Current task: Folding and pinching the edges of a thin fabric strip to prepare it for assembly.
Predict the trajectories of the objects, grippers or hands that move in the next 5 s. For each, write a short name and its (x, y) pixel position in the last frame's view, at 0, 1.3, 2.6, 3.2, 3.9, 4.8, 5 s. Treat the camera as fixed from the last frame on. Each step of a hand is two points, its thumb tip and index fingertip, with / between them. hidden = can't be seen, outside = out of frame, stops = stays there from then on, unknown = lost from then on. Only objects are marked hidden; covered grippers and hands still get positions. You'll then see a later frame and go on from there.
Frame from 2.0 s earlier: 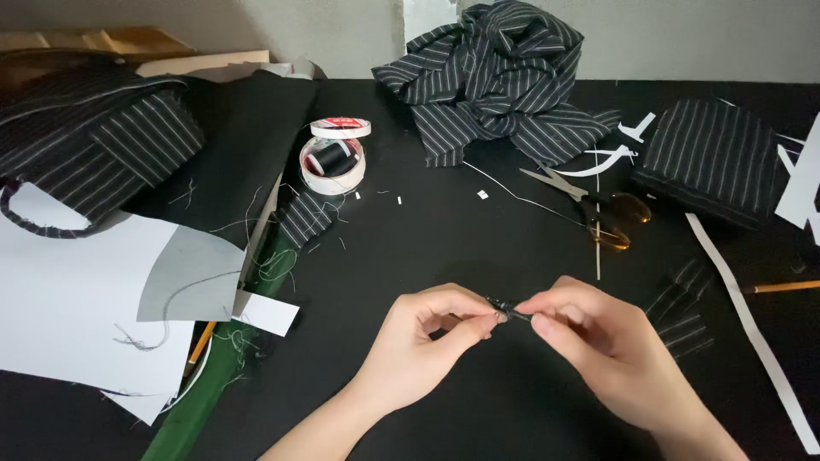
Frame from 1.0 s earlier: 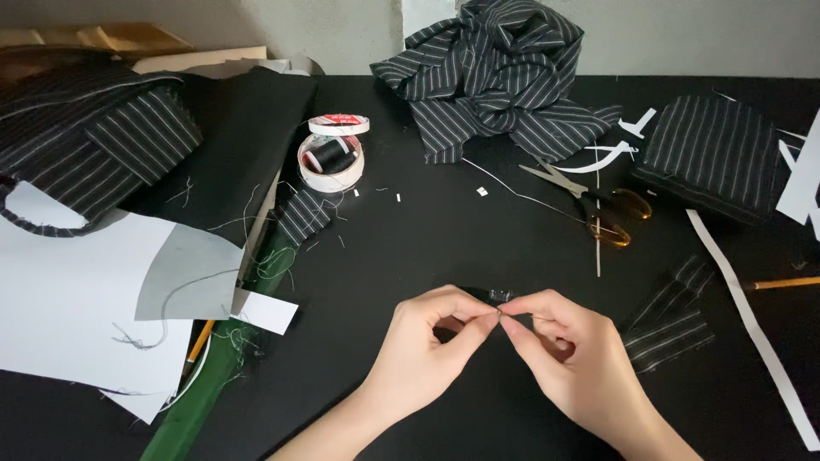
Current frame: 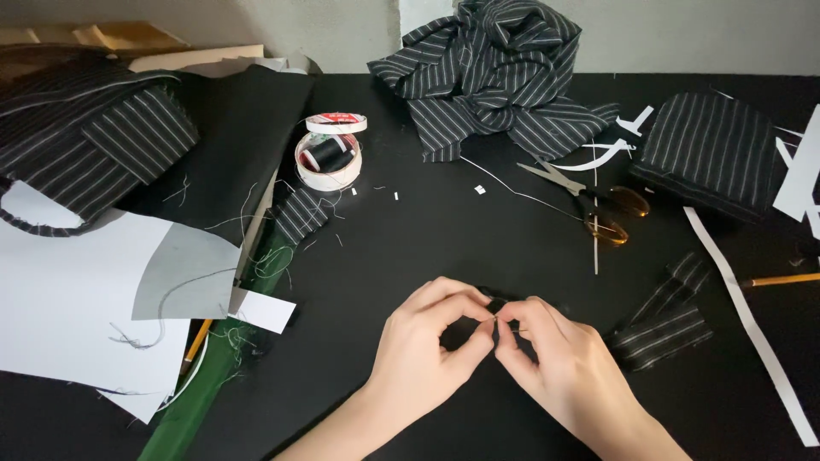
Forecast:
thin black pinstriped fabric strip: (492, 302) (492, 314) (486, 306) (489, 316) (487, 308) (488, 323) (483, 322)
sewing needle with thread: hidden (515, 337) (504, 339) (506, 330) (513, 334) (498, 356) (514, 336)
left hand: (485, 324)/(489, 332) (487, 344)/(489, 337) (479, 341)/(474, 342) (479, 336)/(484, 339) (479, 333)/(477, 333) (469, 352)/(468, 356) (475, 350)/(478, 336)
right hand: (501, 335)/(507, 325) (495, 349)/(497, 356) (493, 347)/(501, 350) (504, 341)/(489, 338) (495, 339)/(493, 334) (487, 358)/(487, 354) (493, 343)/(491, 350)

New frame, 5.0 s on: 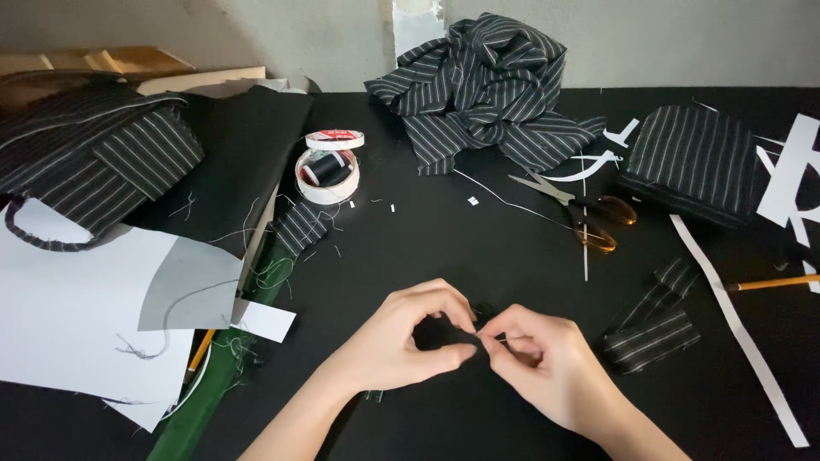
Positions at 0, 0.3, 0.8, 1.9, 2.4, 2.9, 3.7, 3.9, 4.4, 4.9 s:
thin black pinstriped fabric strip: (477, 325) (477, 323) (484, 316) (449, 322) (486, 316) (434, 297) (450, 325) (450, 330) (471, 336) (467, 315)
sewing needle with thread: (507, 339) (510, 329) (504, 337) (517, 328) (514, 334) (507, 337) (521, 325) (521, 327) (519, 332) (506, 326)
left hand: (468, 352)/(471, 338) (486, 334)/(494, 328) (475, 330)/(467, 333) (482, 324)/(482, 330) (478, 322)/(469, 329) (477, 329)/(472, 336) (489, 333)/(489, 326) (487, 328)/(488, 325) (477, 330)/(474, 329) (472, 328)/(486, 307)
right hand: (488, 346)/(485, 354) (492, 334)/(487, 343) (490, 342)/(495, 344) (495, 337)/(496, 347) (495, 341)/(501, 347) (493, 345)/(497, 348) (501, 330)/(501, 343) (499, 333)/(499, 346) (509, 348)/(503, 355) (511, 327)/(508, 338)

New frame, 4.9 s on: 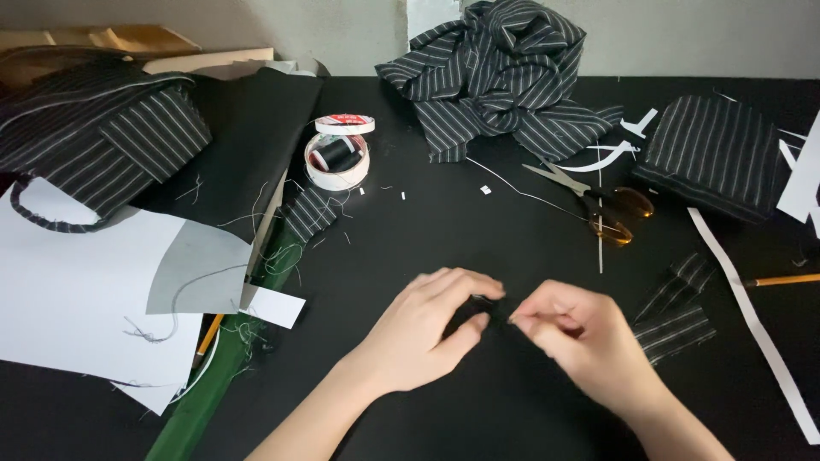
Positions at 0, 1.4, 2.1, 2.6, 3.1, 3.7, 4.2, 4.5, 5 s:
thin black pinstriped fabric strip: (477, 307) (395, 287) (428, 305) (425, 306) (470, 313) (467, 332) (462, 333) stops
sewing needle with thread: (515, 320) hidden hidden hidden hidden (504, 312) (496, 314) (503, 314) hidden
left hand: (481, 321)/(497, 300) (403, 240)/(435, 219) (461, 325)/(467, 312) (459, 295)/(477, 282) (507, 332)/(507, 308) (491, 298)/(488, 320) (470, 270)/(481, 291) (492, 302)/(499, 301) (487, 322)/(487, 276)

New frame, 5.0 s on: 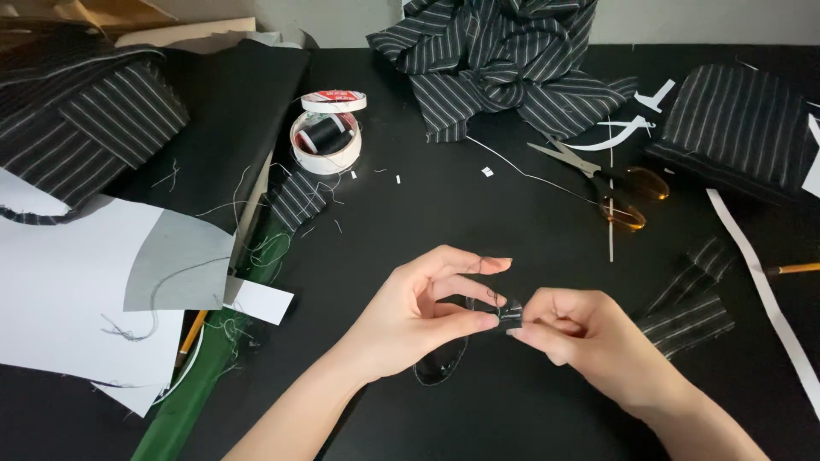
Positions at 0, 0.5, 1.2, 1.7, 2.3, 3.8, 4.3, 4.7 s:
thin black pinstriped fabric strip: (461, 339) (461, 331) (469, 318) (462, 325) (458, 319) stops
left hand: (490, 325)/(490, 274) (494, 342)/(500, 287) (511, 338)/(500, 317) (500, 317)/(505, 314) (508, 327)/(511, 334) (498, 321)/(498, 280) (496, 325)/(499, 280) (497, 319)/(500, 272)
right hand: (514, 331)/(531, 349) (528, 314)/(534, 335) (526, 311)/(540, 343) (534, 310)/(548, 341) (524, 327)/(543, 350) (513, 331)/(528, 351) (513, 331)/(534, 355) (515, 328)/(518, 343)

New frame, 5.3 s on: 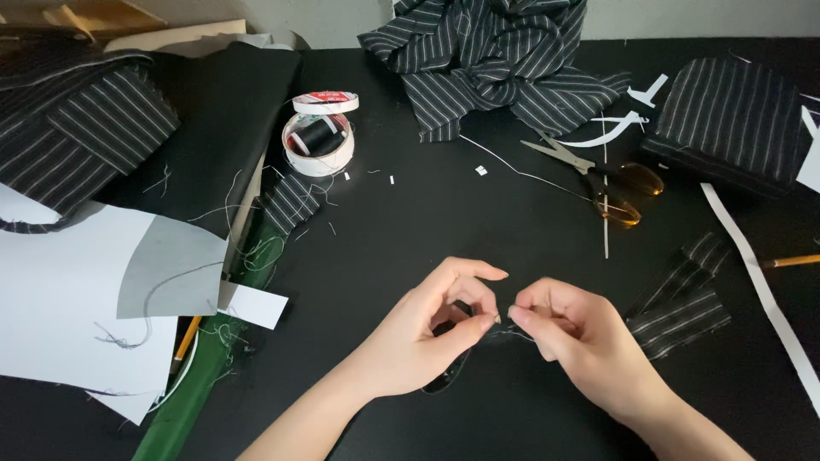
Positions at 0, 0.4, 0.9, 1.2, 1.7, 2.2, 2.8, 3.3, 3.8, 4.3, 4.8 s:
thin black pinstriped fabric strip: (455, 346) (455, 365) (453, 366) (458, 353) (459, 366) (455, 385) (460, 400) stops
scissors with amber handles: (596, 169) (596, 169) (596, 169) (596, 169) (596, 169) (596, 169) (596, 169) (596, 169) (596, 169) (657, 206) (631, 346)
left hand: (490, 319)/(504, 279) (503, 339)/(509, 290) (490, 336)/(508, 290) (508, 354)/(517, 300) (498, 333)/(510, 296) (499, 317)/(510, 309) (505, 322)/(507, 336) (497, 312)/(501, 330) (492, 310)/(496, 326) (485, 308)/(490, 323) (490, 308)/(489, 322)
right hand: (515, 311)/(519, 332) (515, 315)/(521, 340) (517, 312)/(516, 328) (518, 311)/(519, 336) (527, 300)/(527, 318) (527, 299)/(528, 325) (520, 308)/(517, 334) (569, 279)/(556, 267) (618, 217)/(638, 183) (686, 252)/(684, 219) (661, 396)/(681, 364)

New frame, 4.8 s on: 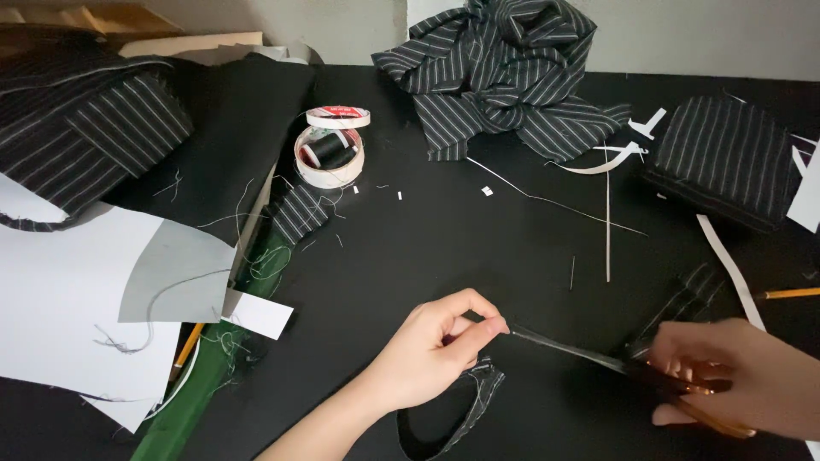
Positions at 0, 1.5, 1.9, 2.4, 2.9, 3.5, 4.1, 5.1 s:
thin black pinstriped fabric strip: (469, 416) (472, 412) (468, 366) (480, 365) (469, 345) (479, 351) (413, 426) (446, 399)
scissors with amber handles: (634, 369) (613, 222) stops
sewing needle with thread: (571, 273) (571, 273) (578, 283) (589, 300) (585, 307) (579, 316) hidden hidden
left hand: (498, 325)/(496, 339) (490, 312)/(494, 331) (488, 311)/(494, 328) (494, 316)/(500, 329) (493, 348)/(513, 311) (510, 364)/(516, 332) (514, 337)/(514, 334) (495, 330)/(495, 332)
right hand: (658, 420)/(678, 389) (513, 373)/(526, 396) (680, 342)/(677, 357) (481, 343)/(479, 360) (595, 269)/(597, 284) (578, 279)/(577, 298) (574, 275)/(569, 291) (596, 353)/(582, 353)

